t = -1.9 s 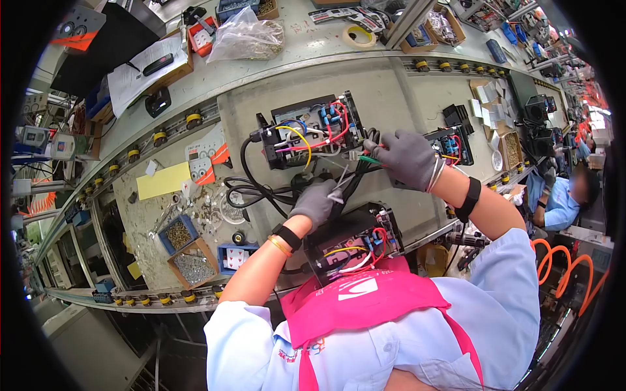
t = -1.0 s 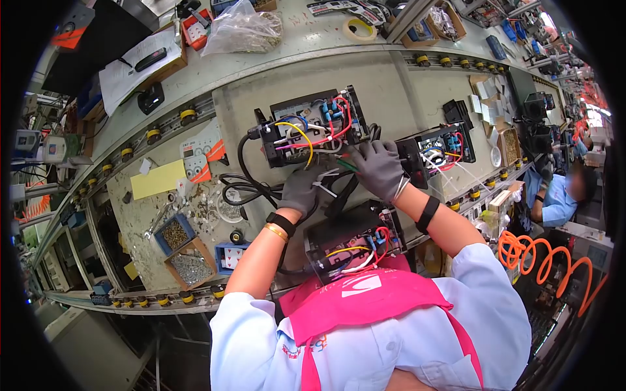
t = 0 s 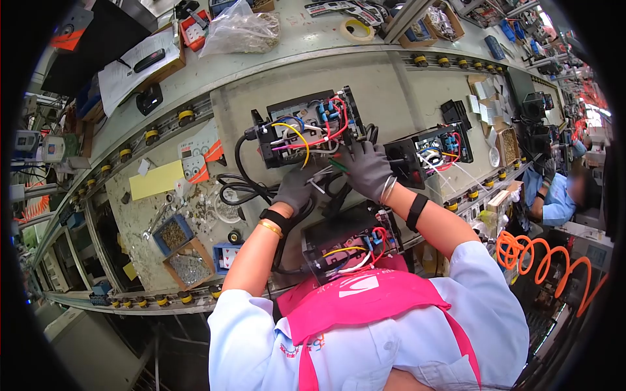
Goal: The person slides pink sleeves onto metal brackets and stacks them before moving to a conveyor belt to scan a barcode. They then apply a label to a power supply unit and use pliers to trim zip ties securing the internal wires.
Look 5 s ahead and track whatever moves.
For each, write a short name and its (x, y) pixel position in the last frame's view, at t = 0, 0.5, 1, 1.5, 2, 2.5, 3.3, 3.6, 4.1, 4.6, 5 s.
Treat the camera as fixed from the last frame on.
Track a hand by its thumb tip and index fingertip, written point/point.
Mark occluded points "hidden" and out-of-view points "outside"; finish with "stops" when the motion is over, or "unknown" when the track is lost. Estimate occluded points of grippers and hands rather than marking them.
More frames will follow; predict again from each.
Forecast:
green-handled cutting pliers: (338, 163) (337, 163) (338, 159) (478, 222) (469, 203) (461, 189) (449, 182) (446, 182) hidden hidden hidden
bunch of white zip tie offcuts: (317, 180) (301, 172) (315, 178) (412, 281) (475, 153) (474, 146) (438, 152) (442, 175) (446, 206) (447, 231) (452, 211)
left hand: (317, 177)/(320, 168) (306, 168)/(306, 166) (321, 179)/(318, 181) (434, 268)/(423, 267) (476, 177)/(473, 165) (473, 153)/(466, 151) (439, 162)/(435, 152) (409, 141)/(403, 135) (401, 126)/(398, 122) (446, 235)/(444, 226) (448, 216)/(440, 212)
right hand: (349, 167)/(345, 150) (349, 166)/(350, 159) (352, 167)/(352, 158) (466, 230)/(485, 212) (458, 204)/(471, 186) (456, 202)/(467, 184) (455, 188)/(456, 170) (448, 191)/(453, 168) (446, 190)/(448, 170) (401, 219)/(403, 211) (405, 211)/(406, 203)

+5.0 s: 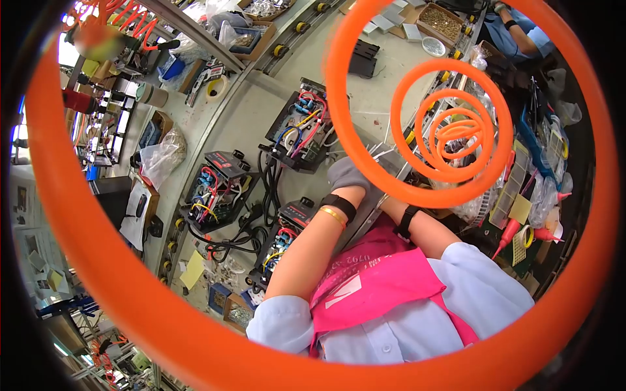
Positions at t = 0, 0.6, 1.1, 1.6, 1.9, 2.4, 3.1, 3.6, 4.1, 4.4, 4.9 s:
bunch of white zip tie offcuts: (374, 155) (367, 152) (362, 149) (373, 140) (382, 132) (366, 110) (288, 203) (215, 319) (278, 359) (285, 352) hidden
left hand: (368, 165)/(362, 166) (349, 167)/(344, 169) (349, 156)/(348, 154) (388, 158)/(382, 157) (378, 152)/(372, 152) (361, 120)/(351, 120) (287, 161)/(302, 176) (224, 315)/(235, 324) (280, 355)/(280, 353) (285, 348)/(285, 347) (261, 320)/(262, 313)
right hand: (352, 183)/(352, 175) (349, 177)/(347, 167) (344, 179)/(345, 165) (363, 164)/(364, 150) (355, 156)/(355, 144) (354, 153)/(354, 143) (475, 204)/(485, 193) (466, 201)/(486, 177) (323, 283)/(319, 281) (355, 258)/(353, 254) (381, 268)/(382, 261)

